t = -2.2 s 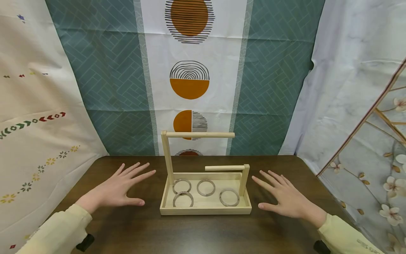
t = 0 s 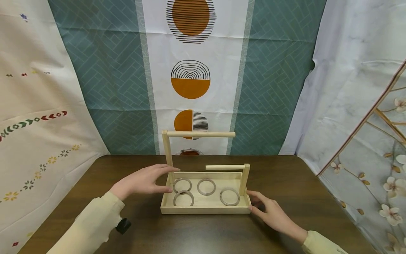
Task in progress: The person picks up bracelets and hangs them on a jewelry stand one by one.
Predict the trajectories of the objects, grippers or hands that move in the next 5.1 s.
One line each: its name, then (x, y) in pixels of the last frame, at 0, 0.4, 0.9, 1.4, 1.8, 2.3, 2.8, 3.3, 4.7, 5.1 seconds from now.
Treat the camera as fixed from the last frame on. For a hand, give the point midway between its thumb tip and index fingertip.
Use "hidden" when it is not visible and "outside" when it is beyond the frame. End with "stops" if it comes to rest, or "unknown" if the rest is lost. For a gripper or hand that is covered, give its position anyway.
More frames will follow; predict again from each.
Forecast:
pale pink bangle bracelet: (230, 197) (230, 197) (230, 197) (230, 197) (230, 197) (230, 197) (230, 196) (230, 196) (221, 191) (211, 187)
left hand: (175, 180) (186, 190) (205, 190) (218, 193) (224, 194) (229, 197) (230, 198) (230, 199) (221, 196) (211, 191)

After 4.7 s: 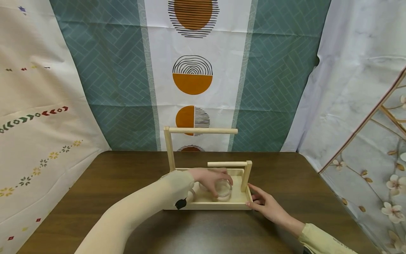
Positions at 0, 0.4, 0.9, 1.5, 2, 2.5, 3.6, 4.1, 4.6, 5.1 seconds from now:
pale pink bangle bracelet: (223, 188) (213, 184) (204, 175) (199, 165) (202, 160) (203, 158) (226, 160) (234, 162) (239, 162) (239, 167)
left hand: (223, 193) (213, 188) (204, 180) (200, 166) (202, 161) (205, 158) (226, 161) (234, 163) (238, 164) (239, 167)

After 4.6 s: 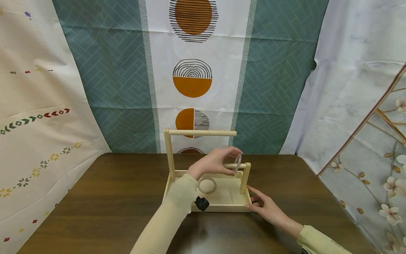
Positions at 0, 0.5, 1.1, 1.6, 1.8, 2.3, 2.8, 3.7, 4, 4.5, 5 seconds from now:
left hand: (237, 165) (238, 169) (238, 171) (238, 171) (238, 171) (238, 171) (239, 168) (230, 162) (228, 161) (223, 161) (216, 160)

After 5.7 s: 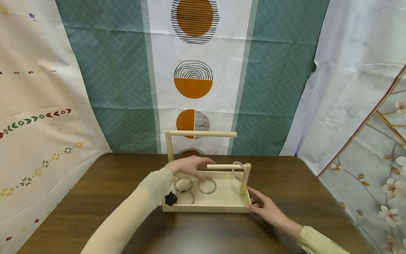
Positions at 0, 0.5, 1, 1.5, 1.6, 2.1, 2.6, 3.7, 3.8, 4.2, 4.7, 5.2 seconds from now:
pale pink bangle bracelet: (207, 186) (207, 186) (207, 186) (206, 188) (207, 188) (208, 190) (207, 190) (203, 168) (202, 168) (201, 166) (204, 164) (211, 163)
left hand: (209, 172) (208, 182) (207, 186) (207, 189) (208, 190) (209, 194) (207, 193) (203, 169) (202, 168) (201, 166) (205, 164) (211, 163)

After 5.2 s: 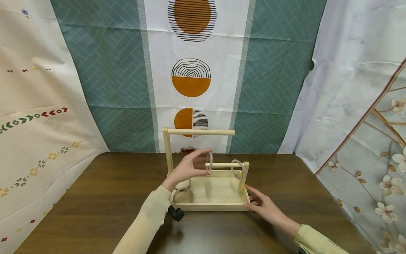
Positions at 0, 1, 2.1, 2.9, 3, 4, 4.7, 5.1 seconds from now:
pale pink bangle bracelet: (209, 162) (221, 165) (223, 170) stops
left hand: (210, 162) (222, 164) (224, 169) (223, 170) (224, 170) (221, 168) (199, 169) (192, 172)

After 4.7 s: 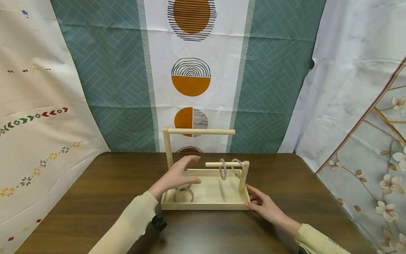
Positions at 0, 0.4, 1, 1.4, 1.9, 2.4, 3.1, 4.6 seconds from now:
left hand: (199, 169) (192, 172) (183, 178) (173, 180) (168, 185) (166, 188) stops

